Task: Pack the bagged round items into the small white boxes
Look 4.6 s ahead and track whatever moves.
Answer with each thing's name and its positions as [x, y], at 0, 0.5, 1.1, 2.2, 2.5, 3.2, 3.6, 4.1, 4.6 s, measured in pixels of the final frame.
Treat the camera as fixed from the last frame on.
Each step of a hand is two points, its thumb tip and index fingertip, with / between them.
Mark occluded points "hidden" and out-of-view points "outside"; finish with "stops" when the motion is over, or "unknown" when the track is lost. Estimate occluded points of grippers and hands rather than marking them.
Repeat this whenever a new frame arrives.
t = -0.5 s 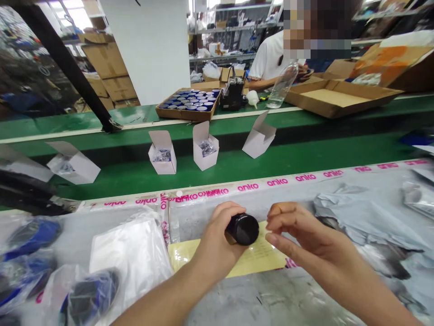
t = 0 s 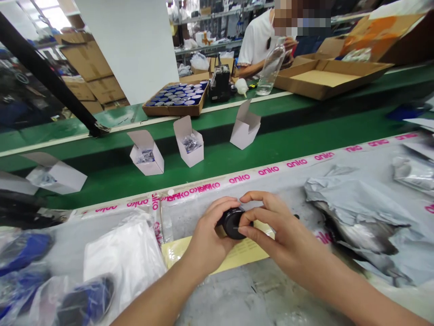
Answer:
round black and blue item: [233, 223] [234, 224] [234, 224] [225, 196] stops
clear plastic bag: hidden hidden hidden hidden hidden [114, 275] [179, 299] [203, 249] [207, 252]
left hand: [245, 235]/[243, 207] [246, 235]/[244, 207] [241, 234]/[243, 208] [195, 203]/[180, 159] unknown
right hand: [245, 222]/[244, 233] [250, 220]/[245, 232] [248, 222]/[246, 230] [216, 206]/[211, 187] [125, 259]/[127, 251] [135, 244]/[134, 251] [207, 276]/[211, 289] [214, 263]/[216, 258] [220, 251]/[224, 261]

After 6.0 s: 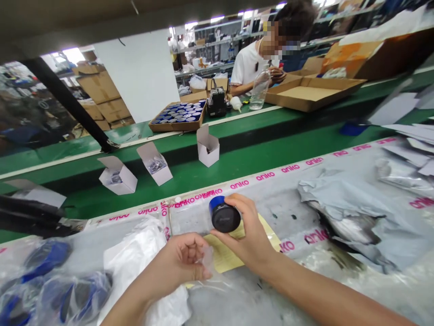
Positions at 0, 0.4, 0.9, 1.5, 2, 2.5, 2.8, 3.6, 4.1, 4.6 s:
round black and blue item: [224, 215] [224, 216] [210, 212] [210, 216] [210, 216] [210, 216] [210, 216] [210, 216] [210, 216] [196, 210]
clear plastic bag: [209, 268] [209, 266] [211, 257] [208, 260] [214, 278] [218, 281] [210, 275] [216, 216] [213, 217] [196, 210]
left hand: [219, 279]/[207, 256] [219, 278]/[208, 256] [214, 260]/[203, 242] [209, 243]/[209, 246] [207, 254]/[208, 244] [219, 254]/[216, 256] [210, 244]/[206, 251] [202, 204]/[198, 213] [216, 231]/[207, 198] [190, 194]/[187, 192]
right hand: [214, 224]/[225, 201] [213, 226]/[227, 200] [208, 224]/[213, 197] [217, 241]/[217, 248] [217, 239]/[217, 231] [215, 249]/[223, 249] [218, 257]/[216, 260] [220, 205]/[221, 203] [217, 222]/[207, 200] [195, 212]/[191, 193]

